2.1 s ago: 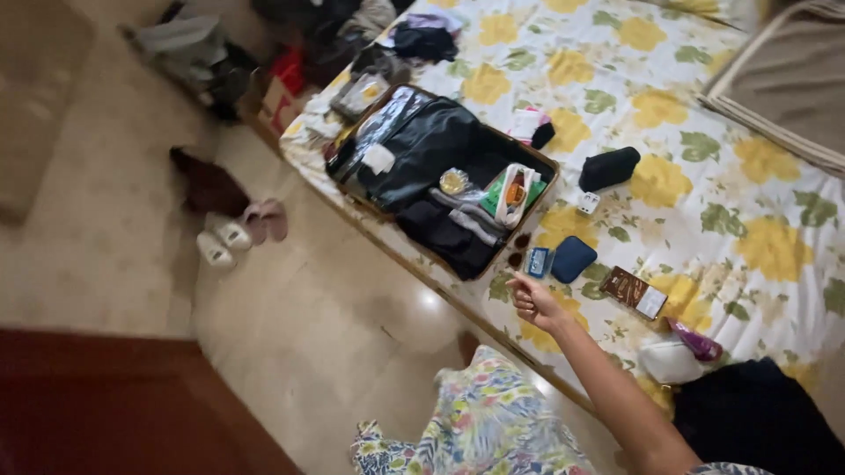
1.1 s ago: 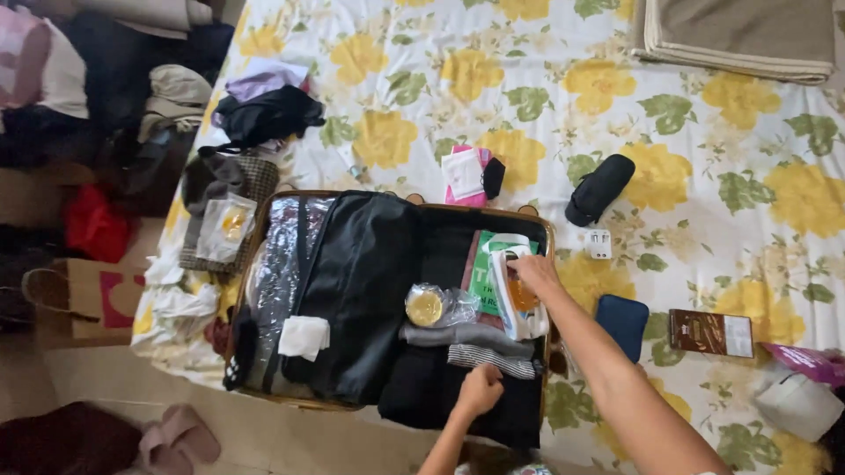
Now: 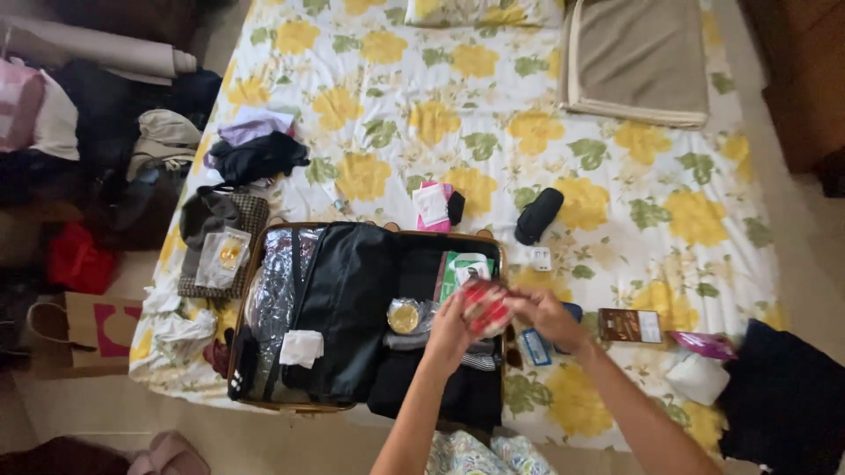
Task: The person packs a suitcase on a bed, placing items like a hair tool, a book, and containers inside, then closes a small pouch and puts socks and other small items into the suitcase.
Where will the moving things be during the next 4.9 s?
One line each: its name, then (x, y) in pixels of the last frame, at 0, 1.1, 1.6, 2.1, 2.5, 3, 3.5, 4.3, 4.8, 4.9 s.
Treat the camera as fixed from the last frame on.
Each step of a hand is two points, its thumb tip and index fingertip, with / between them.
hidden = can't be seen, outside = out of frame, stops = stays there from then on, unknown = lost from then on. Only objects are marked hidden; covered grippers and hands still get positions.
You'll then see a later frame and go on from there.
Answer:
red plaid zip pouch: (486, 310) (500, 398) (527, 399) (529, 404) (516, 395) (504, 394) (509, 395) (509, 360) (504, 334) (496, 323)
left hand: (465, 292)/(462, 292) (478, 366)/(478, 377) (532, 417)/(528, 406) (533, 433)/(526, 432) (520, 416)/(510, 416) (503, 401)/(495, 404) (513, 398)/(506, 399) (536, 368)/(512, 345) (478, 292)/(485, 298) (467, 279)/(472, 291)
right hand: (501, 303)/(503, 309) (524, 420)/(534, 424) (538, 404)/(546, 413) (546, 380)/(554, 387) (537, 390)/(545, 396) (544, 390)/(523, 386) (545, 385)/(527, 368) (531, 341)/(529, 338) (544, 340)/(545, 343) (539, 340)/(540, 340)

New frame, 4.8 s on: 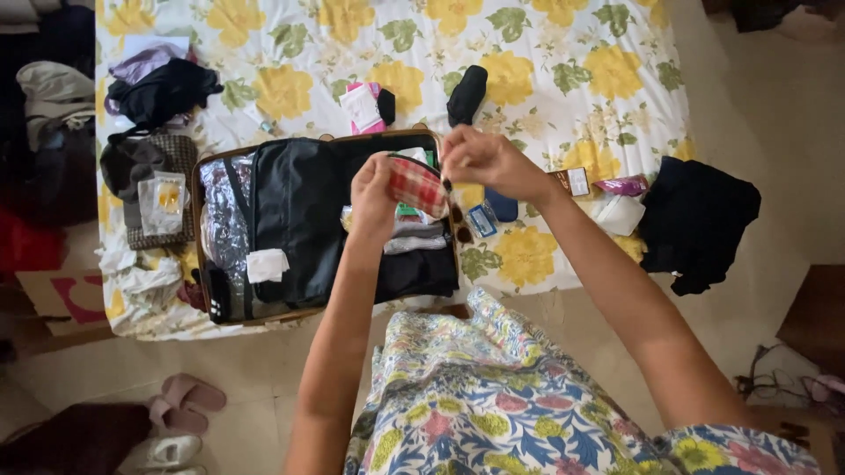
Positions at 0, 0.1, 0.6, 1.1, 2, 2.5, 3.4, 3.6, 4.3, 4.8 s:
red plaid zip pouch: (416, 186) (411, 181) (438, 166) (419, 173) hidden hidden hidden hidden hidden hidden
white and clear toiletry bag: (416, 158) (416, 158) (418, 181) (424, 189) (419, 183) (418, 185) (420, 191) stops
left hand: (392, 159)/(400, 164) (383, 151)/(390, 161) (404, 168)/(398, 168) (414, 185)/(392, 175) (410, 184)/(410, 178) (412, 201)/(417, 191) (426, 199)/(427, 194) (424, 198)/(427, 199) (429, 205)/(428, 191) (339, 200)/(326, 181)
right hand: (443, 177)/(444, 179) (443, 181)/(443, 181) (440, 160)/(429, 146) (431, 168)/(422, 171) (432, 199)/(434, 201) (420, 194)/(421, 182) (433, 215)/(436, 184) (434, 218)/(438, 188) (429, 214)/(433, 212) (418, 176)/(420, 163)

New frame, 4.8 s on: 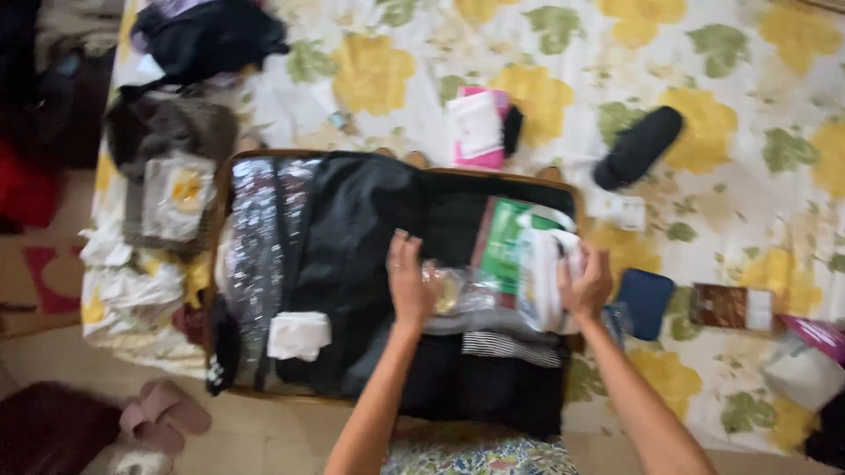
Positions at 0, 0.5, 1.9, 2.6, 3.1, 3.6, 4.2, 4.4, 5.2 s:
small white tube with blue cap: (330, 106) (330, 106) (460, 153) (599, 273) (581, 261) (573, 254) (576, 253) (578, 251) hidden
left hand: (434, 268)/(426, 239) (334, 244)/(290, 209) (338, 266)/(305, 212) (569, 289)/(534, 244) (530, 282)/(512, 265) (548, 299)/(527, 280) (574, 305)/(536, 261) (570, 304)/(536, 263) (557, 306)/(533, 270)
right hand: (561, 262)/(571, 244) (383, 142)/(381, 131) (484, 172)/(495, 163) (597, 289)/(607, 277) (578, 274)/(580, 266) (564, 271)/(564, 260) (568, 263)/(575, 253) (567, 258)/(584, 245) (570, 310)/(588, 290)

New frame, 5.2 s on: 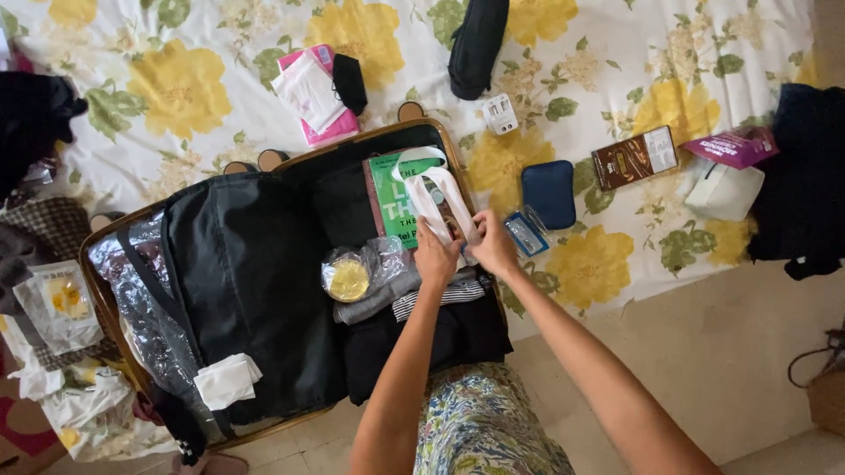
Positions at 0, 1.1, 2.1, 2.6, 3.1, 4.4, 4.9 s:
round jar with orange lid: hidden (462, 231) (476, 238) (444, 301) (370, 371) outside outside
left hand: (458, 242)/(422, 218) (459, 258)/(420, 225) (445, 251)/(414, 233) (389, 269)/(445, 254) outside/(270, 388) outside outside
right hand: (468, 242)/(477, 215) (463, 250)/(455, 213) (464, 265)/(473, 222) (427, 358)/(443, 264) (465, 345)/(410, 288) outside/(113, 454) outside

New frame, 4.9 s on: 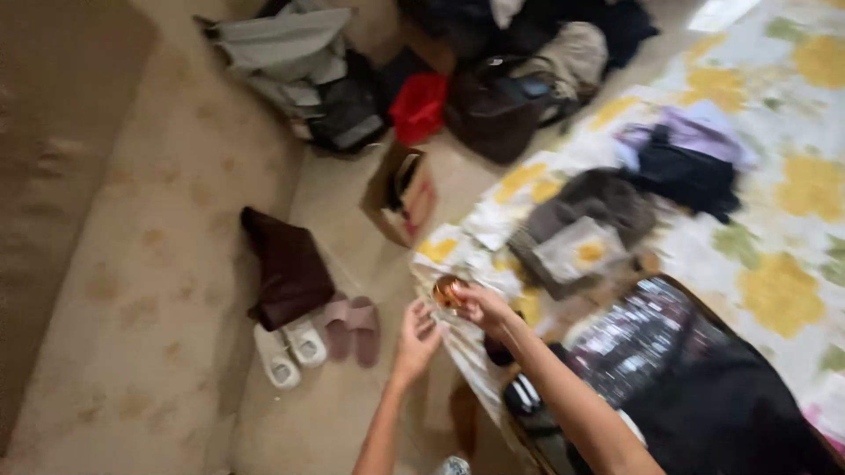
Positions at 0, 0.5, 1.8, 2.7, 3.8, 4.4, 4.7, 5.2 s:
round jar with orange lid: (450, 293) (383, 194) hidden hidden hidden hidden hidden hidden
left hand: (452, 334)/(425, 299) (367, 345)/(334, 328) outside/(672, 469) outside outside outside outside outside
right hand: (452, 293)/(449, 290) (379, 201)/(393, 195) outside outside outside outside outside outside

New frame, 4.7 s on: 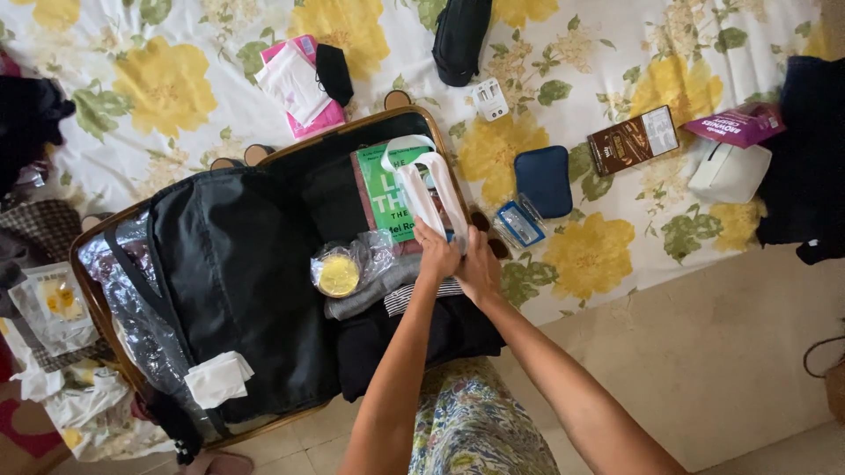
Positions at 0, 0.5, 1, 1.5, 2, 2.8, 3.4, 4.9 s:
left hand: (455, 246)/(419, 218) (463, 237)/(416, 218) (453, 225)/(406, 218) (457, 252)/(419, 238) (457, 259)/(439, 268) (460, 261)/(449, 261) (460, 269)/(450, 265) (382, 277)/(341, 243)
right hand: (453, 252)/(471, 224) (458, 250)/(472, 223) (454, 273)/(468, 258) (456, 265)/(456, 260) (447, 263)/(452, 262) (444, 205)/(443, 215) (408, 160)/(409, 172) (427, 226)/(456, 192)

